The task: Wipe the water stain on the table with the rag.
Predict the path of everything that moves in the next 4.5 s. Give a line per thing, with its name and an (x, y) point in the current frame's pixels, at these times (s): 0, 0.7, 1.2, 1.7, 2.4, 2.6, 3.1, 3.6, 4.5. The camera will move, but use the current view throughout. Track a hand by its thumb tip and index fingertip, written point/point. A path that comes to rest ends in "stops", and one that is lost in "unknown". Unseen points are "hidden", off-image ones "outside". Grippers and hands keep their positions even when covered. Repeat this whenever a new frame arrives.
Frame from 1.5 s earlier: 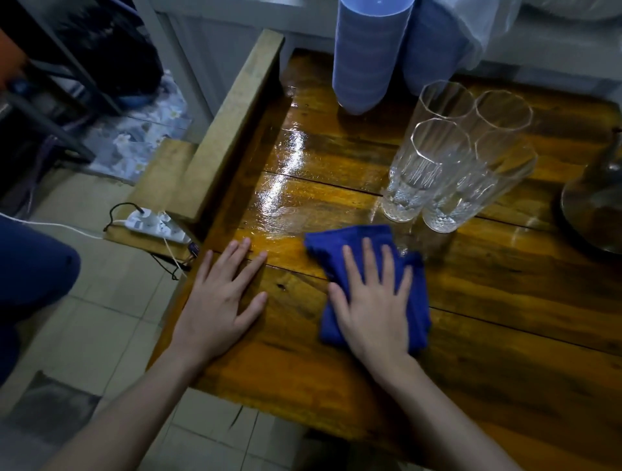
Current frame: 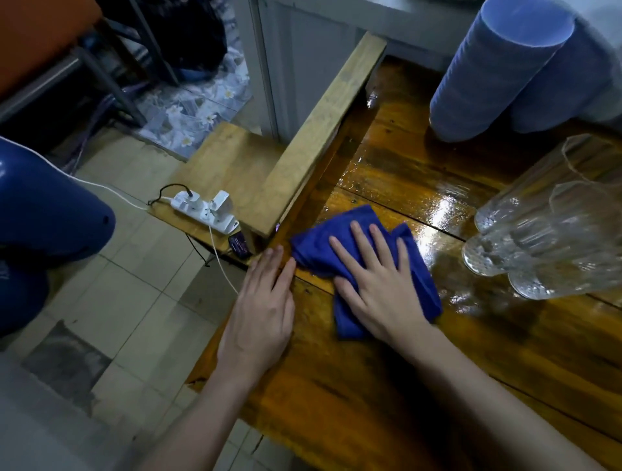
blue cloth rag: (367, 272) (363, 276) (383, 179) (380, 291) (359, 299) (421, 349) (348, 319) (571, 418) outside
left hand: (288, 289)/(291, 255) (289, 288)/(291, 257) (289, 289)/(291, 255) (291, 287)/(292, 253) (289, 289)/(291, 256) (290, 288)/(291, 255) (287, 292)/(291, 257) (291, 290)/(289, 262) (427, 324)/(428, 286)
right hand: (332, 270)/(333, 232) (339, 289)/(335, 250) (357, 180)/(365, 154) (361, 315)/(351, 272) (338, 323)/(338, 278) (393, 367)/(395, 316) (316, 334)/(322, 289) (525, 407)/(544, 367) outside

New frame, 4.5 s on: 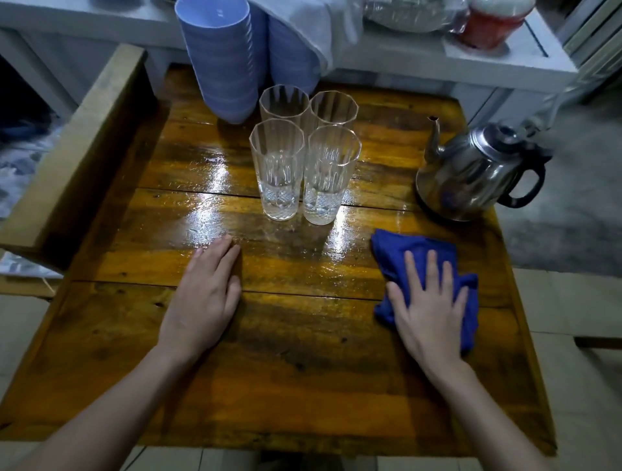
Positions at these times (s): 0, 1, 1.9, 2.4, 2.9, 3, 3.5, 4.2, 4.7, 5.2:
blue cloth rag: (426, 286) (359, 270) (388, 250) (348, 331) (373, 258) (376, 247) (378, 212) (377, 281) (289, 299) (351, 350)
right hand: (393, 283)/(411, 252) (329, 275)/(344, 240) (357, 248)/(366, 219) (319, 338)/(323, 295) (347, 252)/(354, 221) (349, 244)/(355, 214) (350, 204)/(351, 182) (349, 283)/(356, 248) (255, 310)/(259, 270) (325, 357)/(329, 313)

